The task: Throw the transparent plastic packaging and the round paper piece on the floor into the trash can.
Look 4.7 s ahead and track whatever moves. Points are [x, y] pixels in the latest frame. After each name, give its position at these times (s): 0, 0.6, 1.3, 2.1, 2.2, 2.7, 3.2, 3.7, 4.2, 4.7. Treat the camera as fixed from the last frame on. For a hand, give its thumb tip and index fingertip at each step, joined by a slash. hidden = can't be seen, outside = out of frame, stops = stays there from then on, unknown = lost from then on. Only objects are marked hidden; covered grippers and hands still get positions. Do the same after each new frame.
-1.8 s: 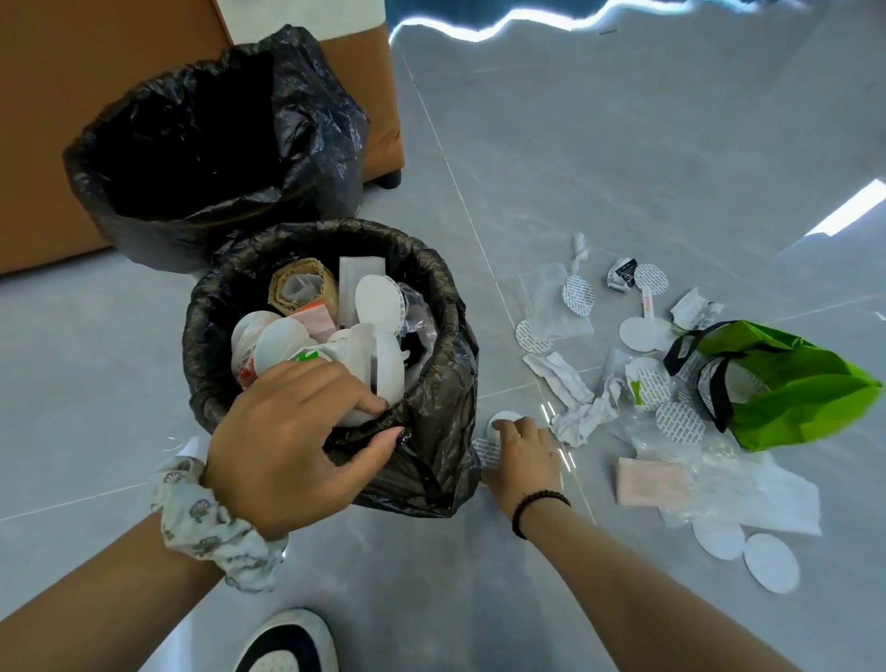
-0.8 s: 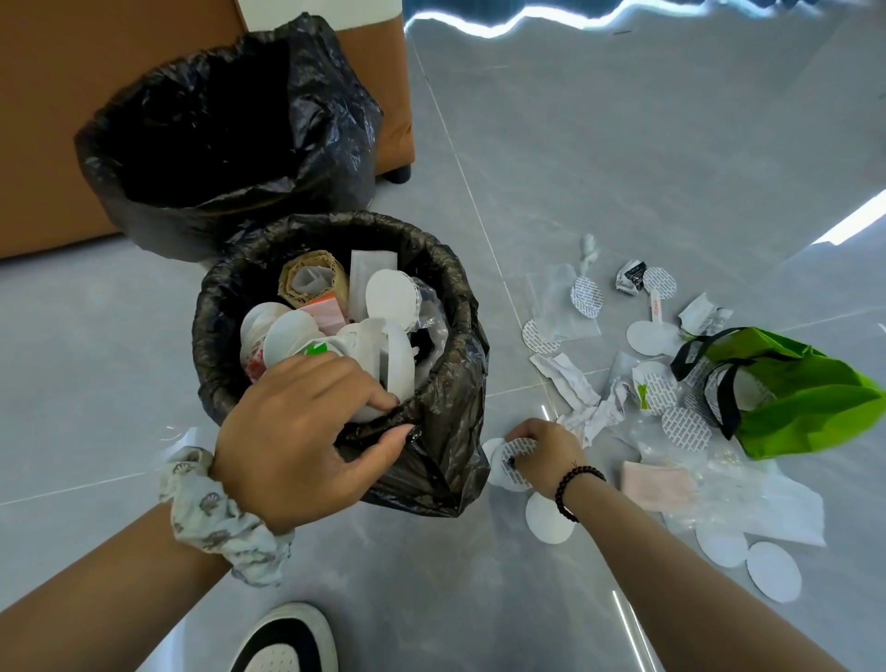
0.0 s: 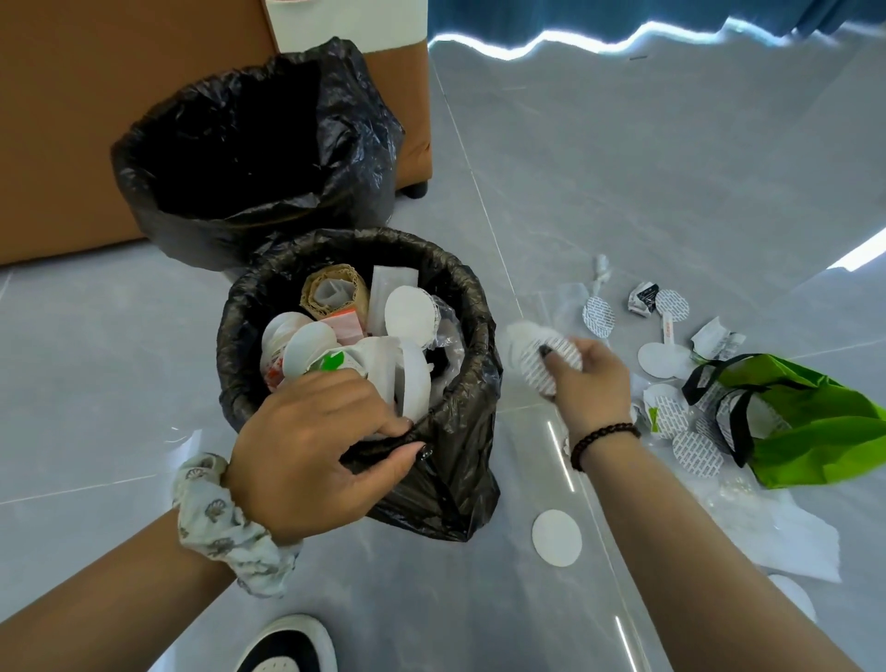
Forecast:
full trash can with dark liner: [360, 374] [367, 383] [378, 384] [381, 382] [382, 382] [374, 384] [380, 381] [383, 383] [382, 379] [380, 394]
small bunch of printed paper discs: [540, 356] [430, 327] [439, 331] [439, 331] [439, 331] [439, 331] [439, 331] [439, 331] [439, 331] hidden
white round paper piece: [556, 538] [556, 538] [556, 538] [546, 311] [542, 268] [455, 372] stops
crumpled white wrapper: [608, 424] [608, 424] [608, 424] [608, 424] [608, 424] [608, 424] [592, 424] [537, 456] [564, 353] [379, 275]
left hand: [420, 438]/[399, 433] [419, 454]/[394, 449] [425, 452]/[394, 448] [426, 451]/[391, 446] [426, 451]/[394, 445] [425, 450]/[394, 445] [425, 450]/[394, 444] [427, 447]/[394, 446] [429, 453]/[396, 446] [399, 388]/[403, 398]
right hand: [543, 349]/[553, 346] [453, 294]/[438, 308] [532, 461]/[537, 419] [541, 300]/[559, 279] [547, 253]/[576, 228] [486, 326]/[473, 316] [549, 465]/[575, 422] [577, 473]/[560, 470] [585, 362]/[588, 348] [435, 291]/[425, 259]

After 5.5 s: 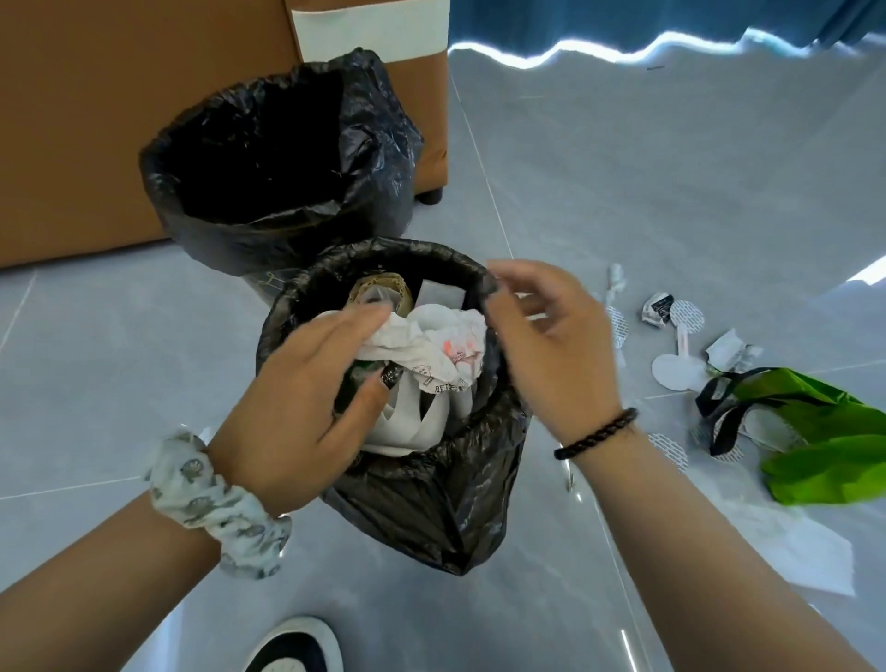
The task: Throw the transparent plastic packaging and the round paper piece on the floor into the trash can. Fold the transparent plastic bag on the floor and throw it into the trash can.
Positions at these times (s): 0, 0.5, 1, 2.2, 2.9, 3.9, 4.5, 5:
crumpled white wrapper: [429, 344] [442, 342] [449, 352] hidden [473, 348] [473, 348] [473, 348] hidden
small transparent plastic packaging: hidden [597, 433] [585, 445] [455, 296] [391, 363] [413, 337] [426, 335] hidden
pink folded face mask: [698, 543] [698, 543] [698, 543] [698, 543] [698, 543] [698, 543] [698, 543] outside
left hand: [386, 372]/[392, 304] [445, 425]/[438, 332] [467, 413]/[441, 359] [420, 334]/[423, 301] [364, 363]/[355, 294] [458, 462]/[425, 356] [469, 461]/[438, 349] [680, 426]/[683, 351]
right hand: [490, 285]/[481, 264] [557, 468]/[608, 423] [592, 484]/[592, 443] [456, 349]/[451, 322] [498, 335]/[482, 307] [612, 343]/[617, 320] [689, 507]/[677, 484] outside

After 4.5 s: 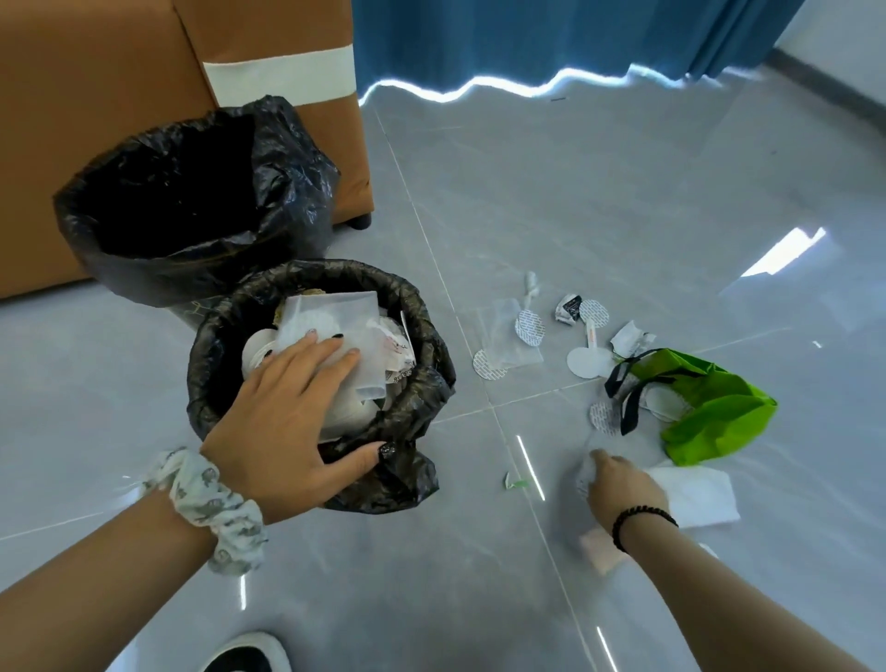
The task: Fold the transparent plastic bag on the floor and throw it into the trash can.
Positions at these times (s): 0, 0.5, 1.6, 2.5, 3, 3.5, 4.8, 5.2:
full trash can with dark liner: [321, 384] [321, 384] [321, 384] [321, 384] [321, 384] [321, 384] [321, 384] [350, 393]
small transparent plastic packaging: [336, 342] hidden hidden hidden hidden hidden [344, 324] [344, 324]
transparent plastic zip bag: [604, 464] [808, 547] hidden hidden hidden hidden hidden [102, 587]
pink folded face mask: [604, 550] [700, 534] outside stops
left hand: [383, 449]/[355, 356] [487, 380]/[502, 329] unknown
right hand: [602, 478]/[594, 460] [722, 398]/[700, 409] unknown

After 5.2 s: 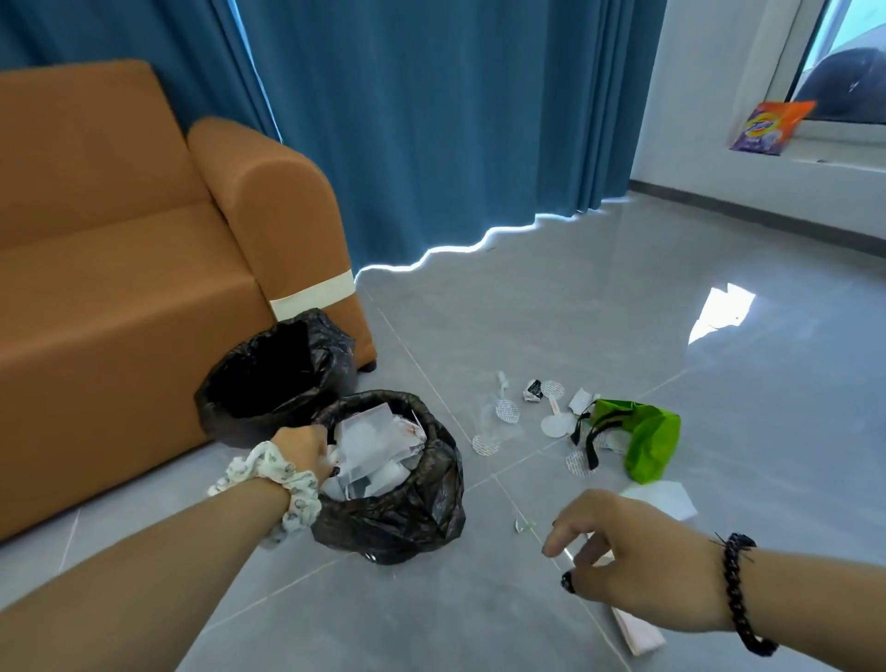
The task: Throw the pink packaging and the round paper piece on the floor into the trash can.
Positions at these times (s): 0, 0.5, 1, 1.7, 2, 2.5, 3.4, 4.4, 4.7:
full trash can with dark liner: [386, 477] [389, 466] [424, 469] [528, 486] [526, 496] [514, 488] [495, 470] [464, 470] [464, 470]
pink folded face mask: [638, 630] [638, 630] [638, 630] [683, 532] [553, 426] [474, 489] [453, 458] stops
white round paper piece: [686, 559] [686, 559] [686, 559] hidden hidden hidden hidden [681, 623] [681, 613]
white round paper piece: [644, 548] [644, 548] [644, 548] [644, 548] [644, 548] [644, 548] [644, 548] [631, 583] [628, 591]
left hand: [327, 455]/[317, 462] [358, 487]/[347, 482] [385, 474]/[362, 476] [488, 525]/[467, 515] [489, 521]/[471, 525] [463, 522]/[461, 516] [469, 513]/[458, 519] [628, 576]/[618, 539] [628, 604]/[618, 552]
right hand: [557, 579]/[538, 559] [599, 570]/[584, 557] [661, 633]/[654, 598] [681, 559]/[681, 560] [567, 442]/[552, 419] [498, 493]/[491, 496] [650, 579]/[626, 536] [697, 625]/[681, 584] [677, 620]/[673, 597]

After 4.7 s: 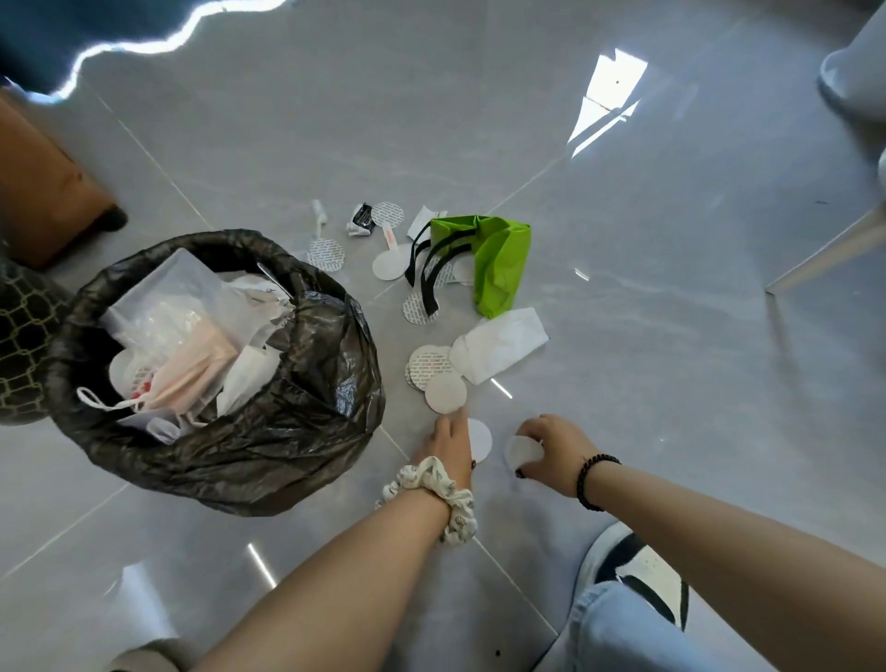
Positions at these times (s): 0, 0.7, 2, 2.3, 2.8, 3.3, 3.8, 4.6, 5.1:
white round paper piece: [523, 453] [465, 448] [157, 343] [205, 383] [205, 383] [205, 383] [205, 383] hidden hidden
white round paper piece: [473, 441] hidden [144, 323] [146, 344] [148, 378] [151, 410] stops
tiny green and white scrap: [361, 404] [361, 404] [405, 491] [146, 375] [145, 397] [145, 419] stops
white round paper piece: [446, 392] [446, 392] [446, 392] [446, 392] [446, 392] [438, 404] [463, 433] [426, 394] [173, 322]
overlapping printed paper discs: [429, 366] [429, 366] [429, 366] [429, 366] [429, 366] [429, 366] [438, 373] [370, 447] [8, 378]
left hand: [469, 459]/[461, 405] [358, 434]/[328, 405] [376, 532]/[365, 519] [88, 398]/[71, 381] [143, 346]/[143, 331] [385, 387]/[389, 371] [431, 384]/[419, 358] [356, 453]/[370, 437] outside/[30, 358]
right hand: [516, 467]/[515, 442] [475, 457]/[463, 418] [114, 336]/[115, 301] [236, 284]/[211, 281] [437, 359]/[434, 343] [440, 420]/[436, 382] [471, 439]/[466, 400] [419, 384]/[392, 369] [206, 310]/[189, 311]

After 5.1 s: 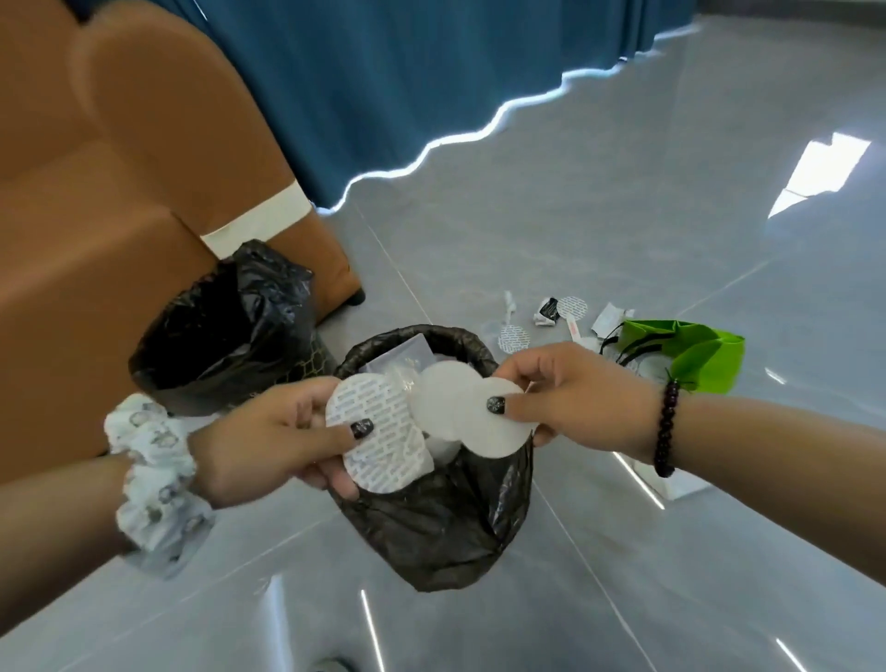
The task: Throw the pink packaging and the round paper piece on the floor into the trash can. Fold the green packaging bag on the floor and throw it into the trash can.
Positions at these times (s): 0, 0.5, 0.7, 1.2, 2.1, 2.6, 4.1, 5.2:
white round paper piece: [494, 417] [431, 414] [425, 431] [425, 431] hidden hidden hidden hidden
overlapping printed paper discs: [378, 432] [350, 395] [358, 395] [393, 398] [367, 398] stops
green bag with black handles: [689, 353] [689, 353] [689, 353] [689, 353] [685, 354] [692, 382] hidden outside
left hand: [394, 444]/[383, 419] [338, 390]/[345, 389] [338, 392]/[331, 385] [346, 390]/[344, 392] [464, 459]/[457, 426] [467, 464]/[459, 431] unknown
right hand: [488, 402]/[481, 402] [433, 405]/[429, 391] [429, 400]/[423, 373] [426, 402]/[425, 367] [676, 408]/[677, 360] [705, 364]/[734, 356] unknown

